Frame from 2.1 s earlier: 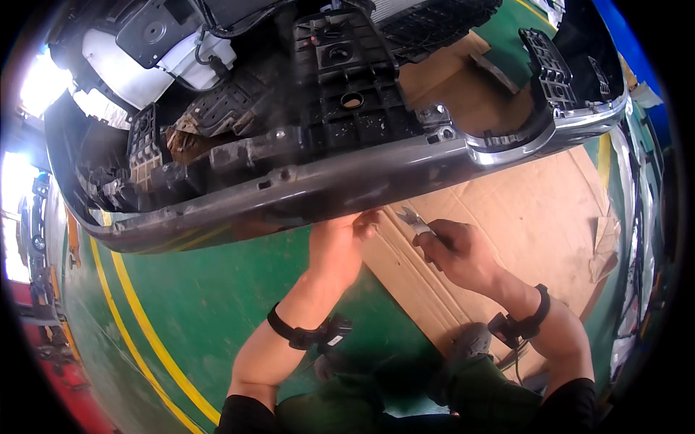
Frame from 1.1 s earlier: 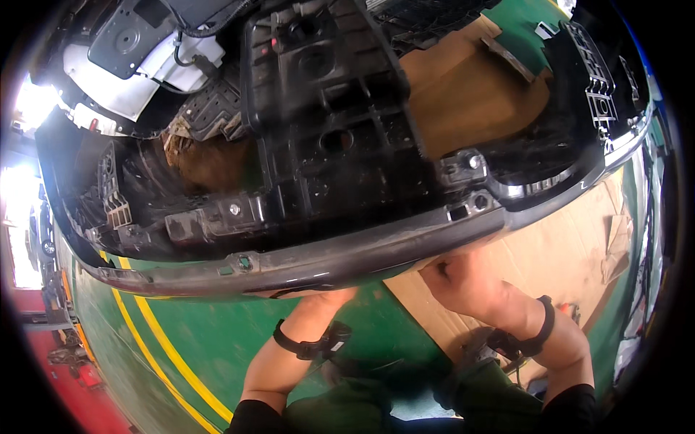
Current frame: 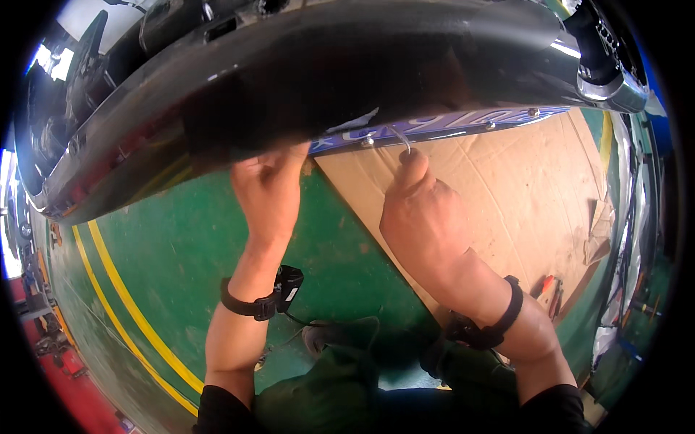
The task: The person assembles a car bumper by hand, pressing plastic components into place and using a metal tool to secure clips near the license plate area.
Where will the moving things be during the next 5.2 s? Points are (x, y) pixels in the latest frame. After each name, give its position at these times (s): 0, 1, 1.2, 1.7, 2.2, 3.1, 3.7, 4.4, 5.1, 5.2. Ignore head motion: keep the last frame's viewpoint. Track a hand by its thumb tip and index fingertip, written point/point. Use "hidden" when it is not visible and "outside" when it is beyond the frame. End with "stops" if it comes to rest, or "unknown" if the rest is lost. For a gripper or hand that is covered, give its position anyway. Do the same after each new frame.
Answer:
metal forked pry tool: (416, 168) (451, 170) (465, 203) (410, 284) (422, 230) (419, 210) (469, 245) (451, 204) (456, 154) (452, 152)
left hand: (304, 136)/(291, 126) (322, 142)/(299, 135) (311, 147)/(284, 155) (422, 251)/(432, 251) (402, 187)/(409, 194) (302, 132)/(292, 131) unknown
right hand: (407, 189)/(412, 166) (438, 178)/(444, 174) (447, 211)/(439, 196) (421, 329)/(405, 322) (417, 208)/(402, 242) (410, 177)/(414, 222) (450, 191)/(436, 219) (400, 122)/(393, 162) (394, 81)/(405, 101) (386, 85)/(400, 108)

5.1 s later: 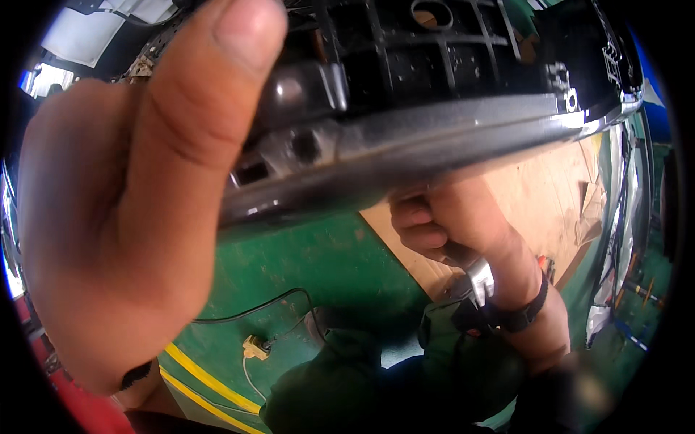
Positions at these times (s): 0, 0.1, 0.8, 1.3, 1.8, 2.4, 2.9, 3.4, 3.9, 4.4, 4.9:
metal forked pry tool: (441, 241) (438, 241) (423, 233) (426, 233) (432, 222) (401, 255) (391, 243) (426, 281) (473, 298) (628, 306) (555, 403)
left hand: (209, 149)/(200, 53) (174, 150)/(221, 27) (216, 158)/(244, 60) (218, 126)/(253, 22) (199, 187)/(207, 102) (200, 211)/(204, 139) (182, 195)/(180, 116) (136, 130)/(166, 25) (212, 158)/(160, 194) (124, 27)/(105, 194) (365, 1)/(245, 141)
right hand: (395, 165)/(404, 188) (387, 170)/(399, 198) (377, 173)/(375, 198) (382, 189)/(390, 196) (370, 157)/(386, 183) (342, 174)/(348, 202) (347, 184)/(343, 208) (398, 241)/(364, 237) (460, 286)/(463, 305) (617, 322)/(610, 333) (562, 407)/(542, 408)

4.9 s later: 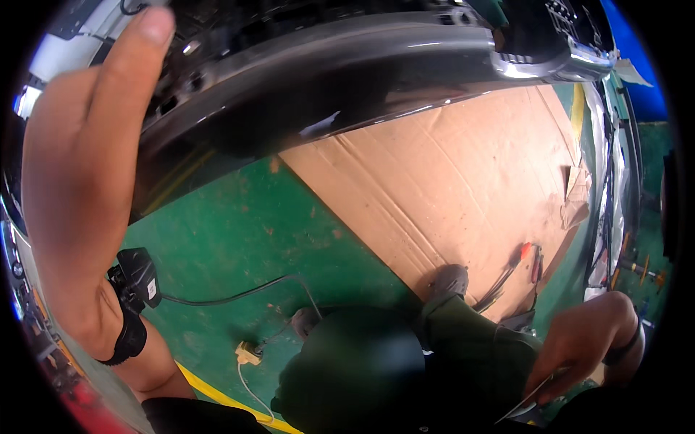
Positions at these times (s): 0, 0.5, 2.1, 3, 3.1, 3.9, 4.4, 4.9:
metal forked pry tool: (536, 393) (527, 367) (315, 170) (335, 189) (337, 189) (327, 179) (304, 179) (341, 159)
left hand: (174, 13)/(138, 127) (148, 18)/(121, 122) (126, 46)/(99, 81) (160, 10)/(125, 33) (160, 10)/(125, 34) (179, 7)/(130, 36) (186, 3)/(147, 41) outside/(150, 75)
right hand: (546, 398)/(521, 399) (528, 386)/(524, 374) (341, 120)/(324, 140) (331, 124)/(304, 159) (333, 123)/(306, 159) (315, 104)/(307, 143) (309, 91)/(300, 114) (348, 98)/(333, 119)

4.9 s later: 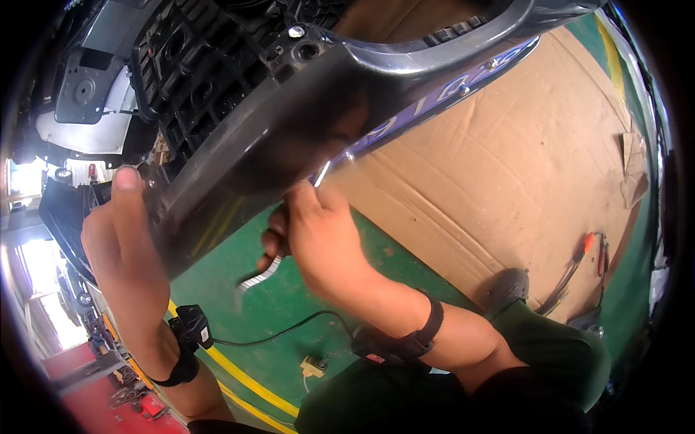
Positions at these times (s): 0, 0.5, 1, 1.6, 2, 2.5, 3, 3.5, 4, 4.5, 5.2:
metal forked pry tool: (289, 237) (260, 233) (266, 246) (310, 270) (283, 233) (256, 217) (268, 230) (241, 221) (280, 225) (262, 217) (255, 233)
left hand: (121, 167)/(131, 234) (125, 173)/(148, 213) (115, 174)/(137, 231) (128, 202)/(144, 253) (131, 234)/(115, 212) (243, 240)/(227, 226) (253, 251)/(251, 251) (223, 238)/(221, 219) (268, 249)/(262, 219) (258, 224)/(253, 217) (260, 236)/(252, 231)
right hand: (286, 179)/(281, 199) (258, 194)/(269, 192) (264, 213)/(275, 193) (294, 206)/(292, 232) (278, 183)/(273, 191) (264, 176)/(249, 191) (273, 207)/(275, 224) (468, 76)/(438, 21) (375, 68)/(367, 42) (341, 101)/(374, 87) (261, 184)/(370, 159)

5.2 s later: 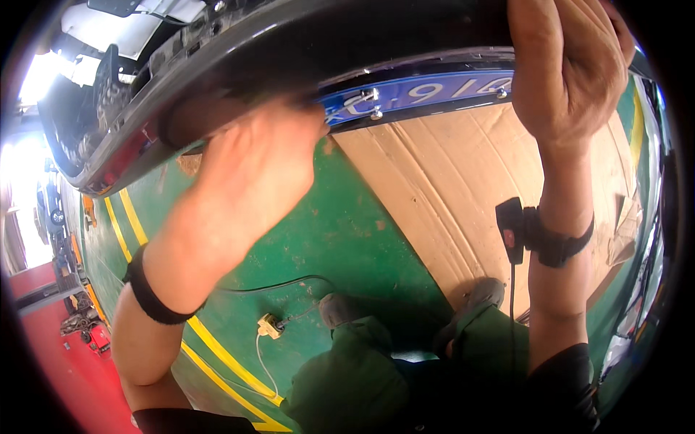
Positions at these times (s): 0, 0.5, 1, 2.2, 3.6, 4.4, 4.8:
metal forked pry tool: (299, 125) (288, 115) (316, 216) (626, 188) (618, 135) (619, 112) (620, 112)
left hand: (305, 128)/(294, 123) (287, 124)/(289, 117) (345, 211)/(338, 214) (636, 200)/(627, 188) (636, 93)/(619, 67) (618, 67)/(601, 33) (602, 51)/(592, 19)
right hand: outside/(526, 39) outside outside/(493, 15) (630, 198)/(616, 198) (619, 131)/(616, 153) (618, 101)/(619, 123) (613, 101)/(625, 124)

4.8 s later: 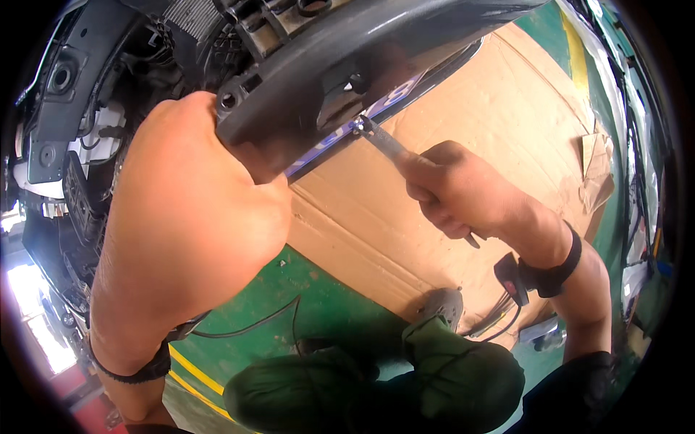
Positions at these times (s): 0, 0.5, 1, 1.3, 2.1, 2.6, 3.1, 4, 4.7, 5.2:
metal forked pry tool: (416, 174) (389, 174) (380, 173) (361, 160) (367, 199) (339, 220) (357, 235) (335, 251) (349, 225) (339, 205)
left hand: (242, 166)/(208, 108) (215, 183)/(178, 148) (247, 166)/(225, 123) (246, 158)/(222, 125) (241, 191)/(235, 152) (213, 238)/(207, 221) (240, 261)/(234, 243) (195, 260)/(188, 232) (210, 241)/(205, 218) (197, 253)/(193, 232)
right hand: (396, 158)/(430, 194) (374, 167)/(394, 196) (369, 162)/(391, 199) (348, 154)/(366, 174) (358, 179)/(368, 212) (330, 210)/(335, 232) (352, 232)/(348, 247) (301, 238)/(316, 247) (332, 223)/(330, 195) (324, 196)/(309, 177)

